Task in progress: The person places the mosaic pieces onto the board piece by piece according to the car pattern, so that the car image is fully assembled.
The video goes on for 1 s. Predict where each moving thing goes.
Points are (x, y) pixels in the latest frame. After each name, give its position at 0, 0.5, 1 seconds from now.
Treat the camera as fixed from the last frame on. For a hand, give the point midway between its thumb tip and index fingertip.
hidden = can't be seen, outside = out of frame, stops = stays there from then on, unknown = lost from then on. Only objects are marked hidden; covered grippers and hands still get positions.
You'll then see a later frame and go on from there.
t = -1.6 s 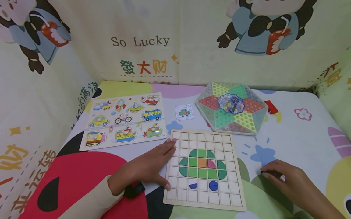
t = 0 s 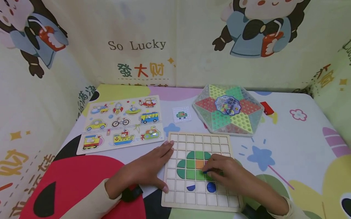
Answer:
blue semicircle mosaic piece: (206, 172) (190, 180) (189, 184)
right hand: (205, 175) (189, 184) (187, 188)

